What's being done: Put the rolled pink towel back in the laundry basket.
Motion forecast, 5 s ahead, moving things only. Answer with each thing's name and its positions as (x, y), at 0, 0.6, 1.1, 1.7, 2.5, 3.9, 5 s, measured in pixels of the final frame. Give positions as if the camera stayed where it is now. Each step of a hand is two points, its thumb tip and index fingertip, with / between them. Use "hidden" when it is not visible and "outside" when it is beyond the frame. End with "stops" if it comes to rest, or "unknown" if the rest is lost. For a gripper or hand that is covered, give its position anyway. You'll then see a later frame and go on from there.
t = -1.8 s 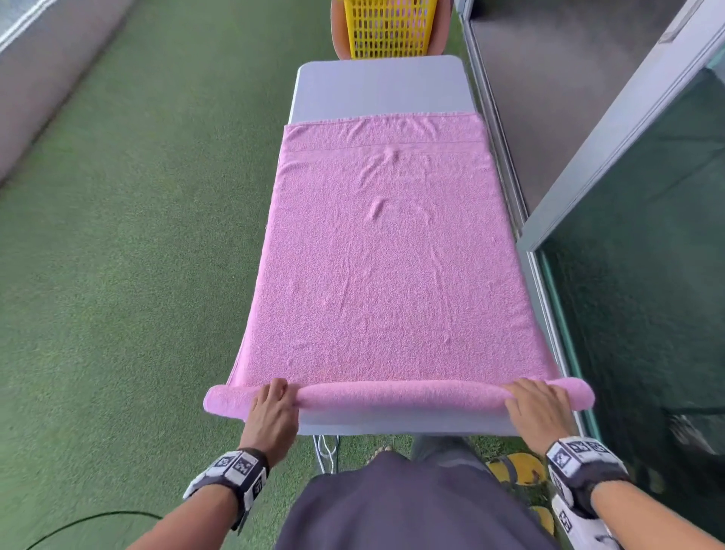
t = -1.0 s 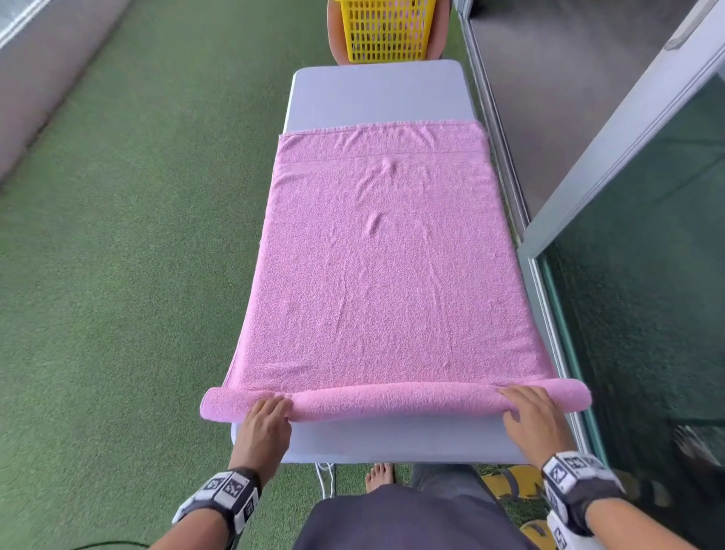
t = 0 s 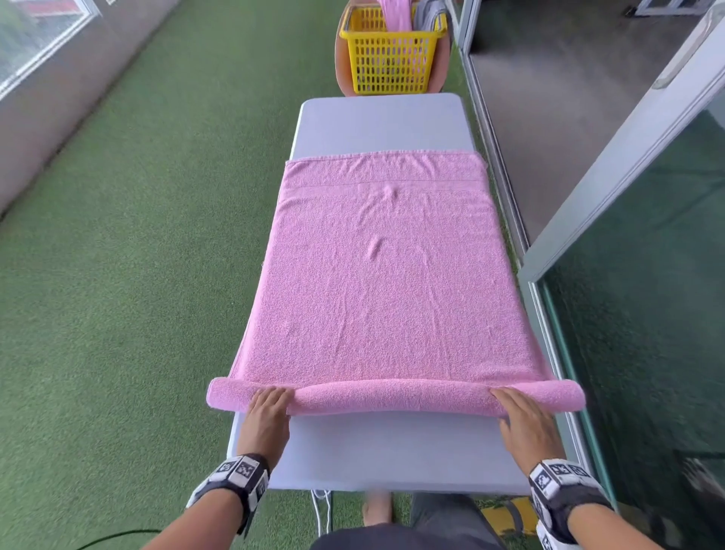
pink towel: (391, 286) (392, 338) (394, 343) (390, 340) (396, 350) (384, 360) (387, 365)
left hand: (282, 430)/(292, 400) (287, 472)/(288, 464) (278, 453)/(279, 453) (284, 436)/(282, 402) (302, 426)/(303, 408) (261, 447)/(277, 427) (290, 425)/(277, 389)
right hand: (503, 432)/(492, 398) (509, 477)/(501, 454) (510, 467)/(500, 442) (502, 444)/(498, 413) (510, 453)/(502, 429) (485, 459)/(477, 422) (495, 429)/(499, 393)

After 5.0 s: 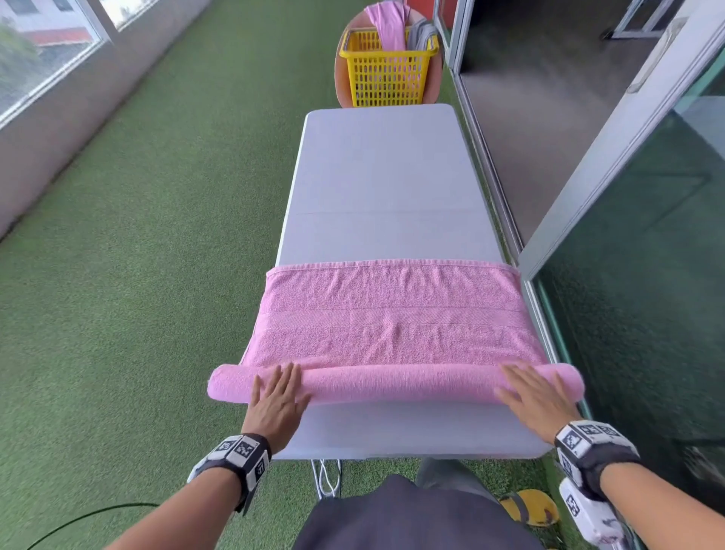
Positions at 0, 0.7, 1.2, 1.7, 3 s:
pink towel: (395, 337) (399, 366) (402, 367) (405, 378) (399, 333)
left hand: (306, 393)/(293, 361) (311, 410)/(305, 396) (312, 388)/(308, 367) (315, 384)/(309, 356) (319, 378)/(307, 375)
right hand: (497, 393)/(500, 362) (505, 420)/(497, 394) (500, 398)/(494, 373) (503, 380)/(496, 358) (473, 376)/(485, 351)

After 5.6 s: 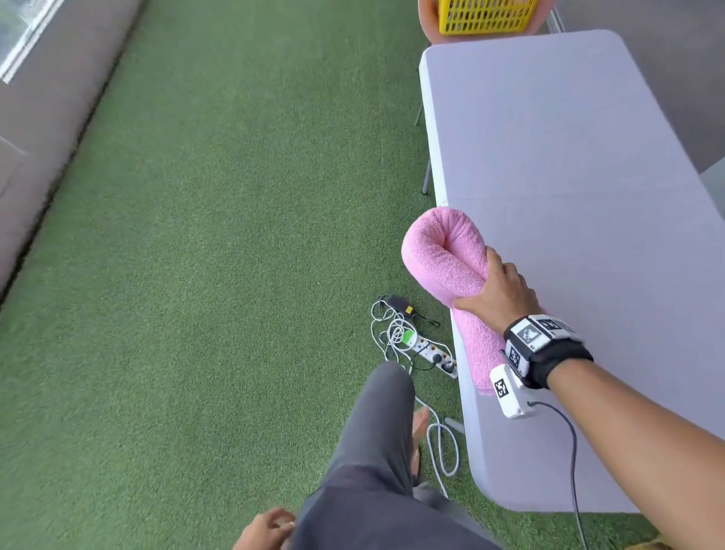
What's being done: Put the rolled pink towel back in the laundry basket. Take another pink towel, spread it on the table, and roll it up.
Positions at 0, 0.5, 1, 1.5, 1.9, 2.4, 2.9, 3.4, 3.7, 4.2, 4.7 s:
pink towel: (459, 278) (416, 172) hidden hidden hidden hidden hidden outside stops
right hand: (451, 301)/(490, 250) (405, 182)/(441, 140) unknown

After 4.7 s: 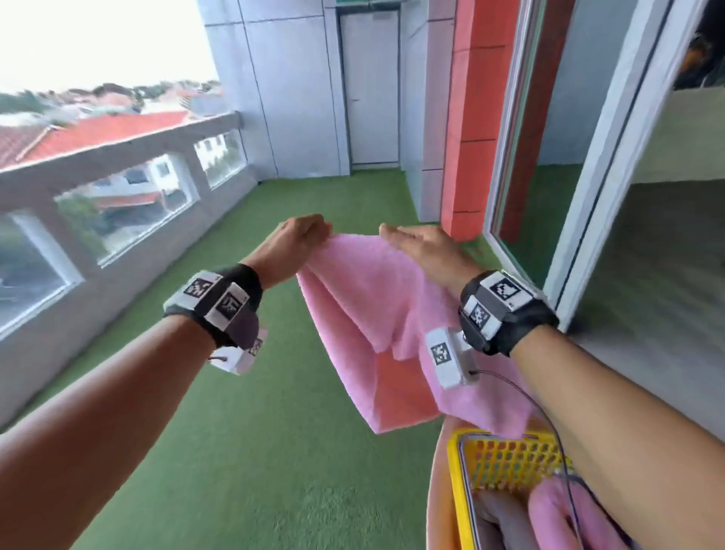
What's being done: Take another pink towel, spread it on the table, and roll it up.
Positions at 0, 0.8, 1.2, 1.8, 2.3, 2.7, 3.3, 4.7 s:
pink towel: (391, 329) outside outside outside outside outside outside outside
left hand: (325, 227)/(314, 249) (226, 488)/(218, 506) (235, 529)/outside (256, 511)/(252, 536) (270, 510)/(255, 540) (271, 521)/outside (287, 506)/(276, 540) (289, 511)/(291, 510)
right hand: (374, 234)/(387, 260) (204, 545)/(208, 521) (254, 496)/(260, 539) (262, 534)/(265, 540) (296, 489)/(308, 514) (314, 484)/(317, 512) (281, 543)/outside (296, 545)/(300, 540)

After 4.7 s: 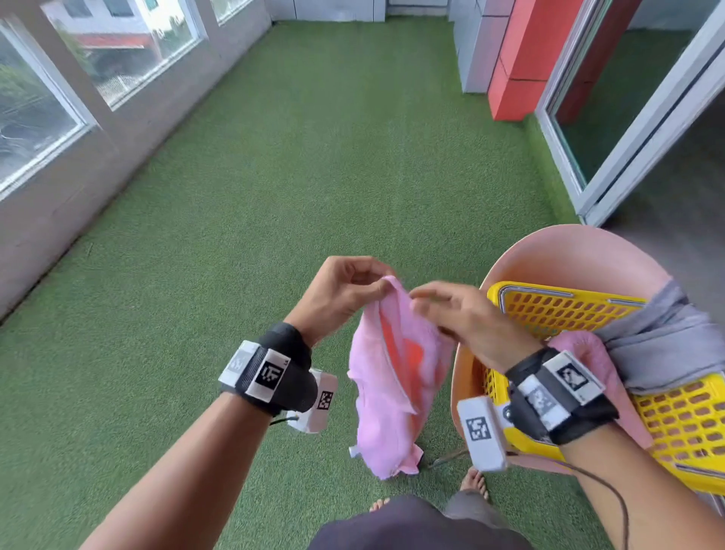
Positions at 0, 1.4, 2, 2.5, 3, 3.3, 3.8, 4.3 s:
pink towel: (394, 376) (399, 366) (449, 373) (598, 511) outside outside outside outside
left hand: (395, 287)/(397, 288) (411, 277)/(415, 281) (462, 328)/(449, 348) (647, 474)/(626, 502) outside outside outside outside
right hand: (410, 307)/(407, 309) (429, 281)/(428, 281) (601, 284)/(590, 283) outside outside outside unknown

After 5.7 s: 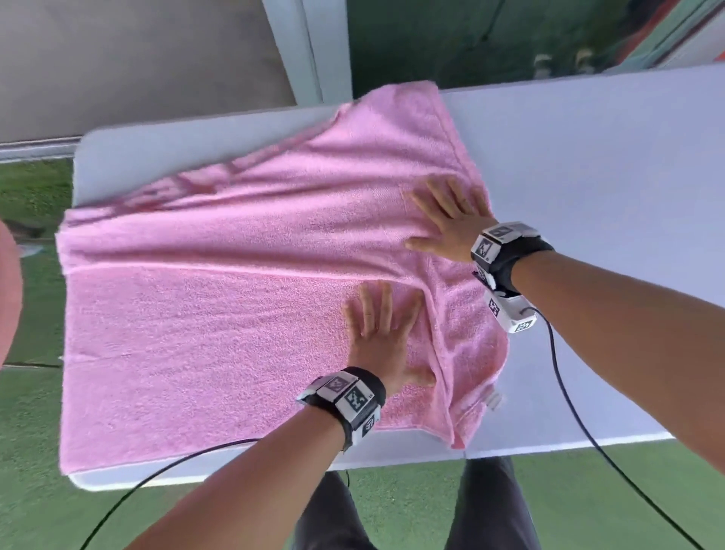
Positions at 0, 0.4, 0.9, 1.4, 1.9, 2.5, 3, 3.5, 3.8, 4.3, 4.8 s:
pink towel: (278, 295) (436, 268) (466, 288) (452, 294) (443, 323) (354, 270) (364, 249) stops
left hand: (442, 376)/(417, 290) (705, 357)/(667, 270) (497, 402)/(488, 382) (386, 437)/(388, 430) (308, 485)/(316, 467) (79, 520)/(104, 479) outside unknown
right hand: (409, 242)/(415, 191) (646, 223)/(653, 175) (711, 387)/(699, 373) (718, 413)/(711, 408) (580, 473)/(569, 467) (284, 478)/(272, 463) (295, 522)/(298, 518) unknown

